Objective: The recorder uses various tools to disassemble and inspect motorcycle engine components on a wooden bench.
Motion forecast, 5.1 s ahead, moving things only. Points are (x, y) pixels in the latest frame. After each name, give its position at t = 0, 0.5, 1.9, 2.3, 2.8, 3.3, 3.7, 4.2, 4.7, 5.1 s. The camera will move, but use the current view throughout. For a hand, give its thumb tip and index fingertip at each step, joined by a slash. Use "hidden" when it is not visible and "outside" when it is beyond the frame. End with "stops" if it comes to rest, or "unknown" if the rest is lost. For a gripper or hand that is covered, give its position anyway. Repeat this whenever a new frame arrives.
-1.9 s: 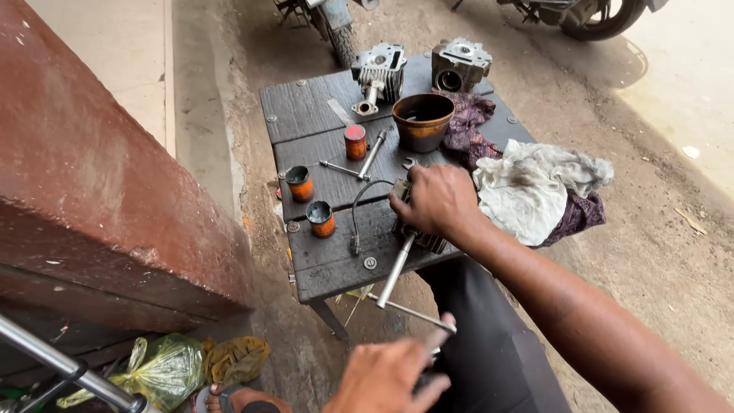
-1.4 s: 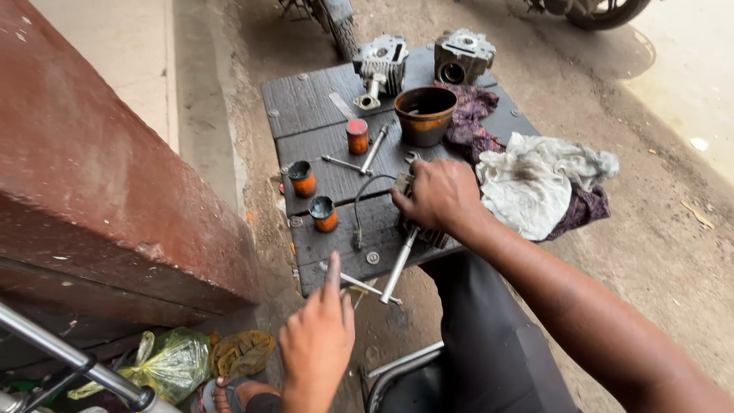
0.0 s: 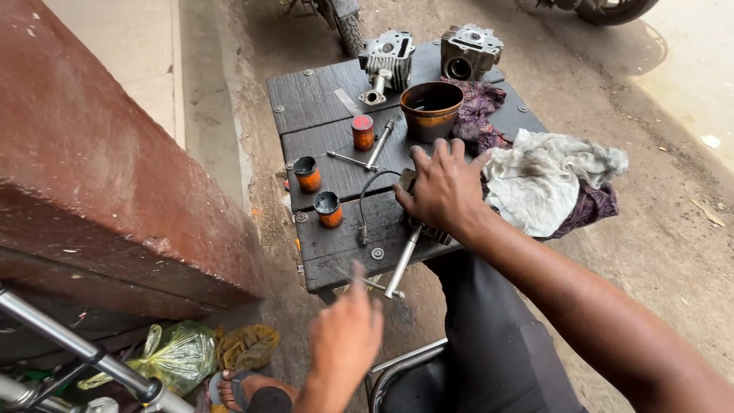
left hand: (387, 312)/(371, 285) (437, 355)/(445, 301) (424, 346)/(396, 317) (444, 380)/(419, 298) (357, 297)/(323, 253) (430, 343)/(404, 299) (442, 363)/(424, 289) (394, 308)/(364, 259) (420, 345)/(410, 301) (433, 360)/(420, 281)
right hand: (395, 182)/(420, 148) (392, 179)/(426, 167) (396, 184)/(433, 178) (393, 183)/(427, 174) (393, 184)/(429, 176) (395, 180)/(430, 177) (393, 184)/(430, 180) (394, 180)/(427, 167) (394, 182)/(429, 171) (393, 183)/(427, 173)

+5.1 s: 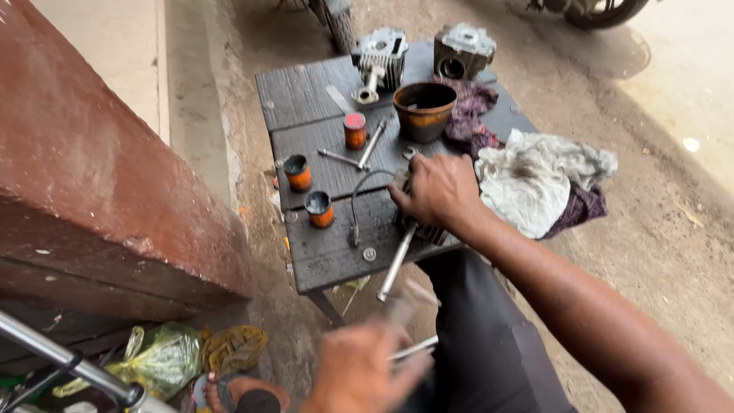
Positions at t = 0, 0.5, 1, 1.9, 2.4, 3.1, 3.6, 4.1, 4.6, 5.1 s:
left hand: (432, 371)/(419, 290) (364, 308)/(346, 265) (447, 382)/(445, 315) (352, 303)/(344, 256) (418, 352)/(409, 315) (419, 356)/(412, 323) (365, 311)/(359, 272) (388, 343)/(384, 328) (408, 348)/(400, 289) (368, 319)/(346, 291)

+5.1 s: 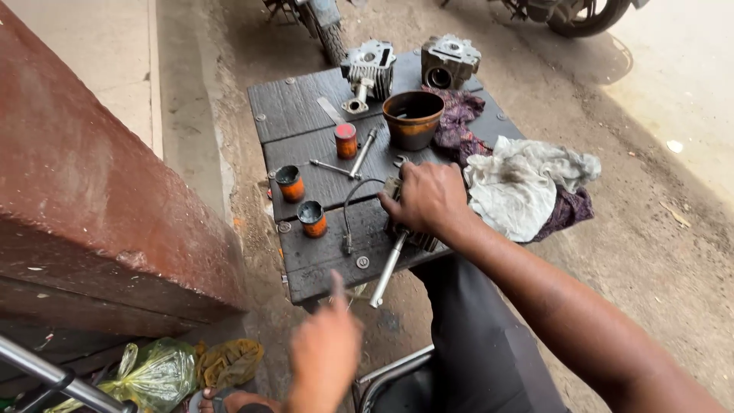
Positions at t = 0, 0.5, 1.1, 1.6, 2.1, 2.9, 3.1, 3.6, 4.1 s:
left hand: (361, 319)/(339, 293) (426, 370)/(414, 322) (379, 334)/(358, 317) (417, 362)/(412, 300) (361, 313)/(352, 272) (377, 342)/(363, 309) (377, 326)/(365, 274) (365, 332)/(358, 314) (400, 346)/(409, 310)
right hand: (379, 193)/(414, 185) (378, 191)/(413, 186) (379, 193)/(414, 186) (379, 195)/(416, 189) (368, 204)/(405, 178) (380, 200)/(417, 190) stops

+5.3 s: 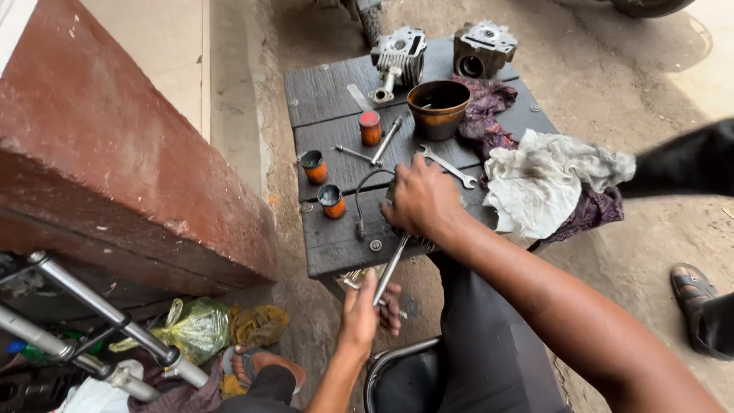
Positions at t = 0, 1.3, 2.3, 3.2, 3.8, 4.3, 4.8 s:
long steel T-handle socket wrench: (387, 276) (395, 264) (396, 268) (398, 262) (395, 264) (394, 262) (399, 266)
left hand: (370, 273)/(396, 292) (374, 293)/(373, 266) (366, 301)/(342, 259) (391, 312)/(392, 266) (413, 338)/(410, 301) (370, 288)/(368, 244) (394, 324)/(392, 313)
right hand: (385, 210)/(411, 179) (399, 187)/(427, 181) (397, 188)/(433, 182) (395, 194)/(422, 174) (396, 188)/(428, 173) (396, 189)/(432, 181) (397, 188)/(432, 181)

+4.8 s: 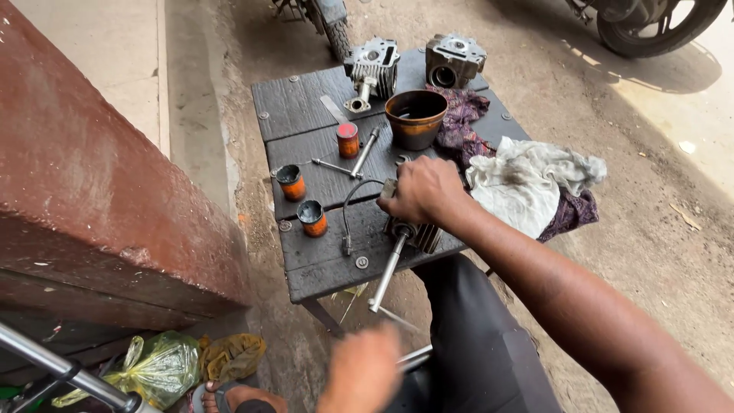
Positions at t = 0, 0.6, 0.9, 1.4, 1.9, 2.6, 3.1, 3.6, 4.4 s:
left hand: (384, 344)/(381, 332) (352, 311)/(353, 271) (355, 311)/(358, 275) (375, 336)/(373, 307) (417, 362)/(404, 332) (403, 352)/(397, 314) (365, 324)/(363, 302) (425, 380)/(426, 323) (359, 315)/(356, 268)

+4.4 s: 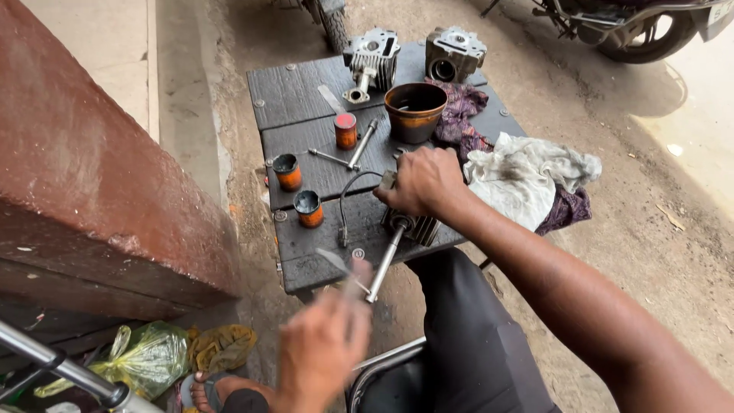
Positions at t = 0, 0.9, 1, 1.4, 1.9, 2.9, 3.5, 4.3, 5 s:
left hand: (360, 307)/(358, 261) (394, 344)/(382, 327) (418, 357)/(419, 302) (404, 337)/(389, 279) (343, 309)/(321, 266) (357, 307)/(342, 265) (409, 350)/(398, 305) (370, 324)/(343, 271) (367, 316)/(354, 273)

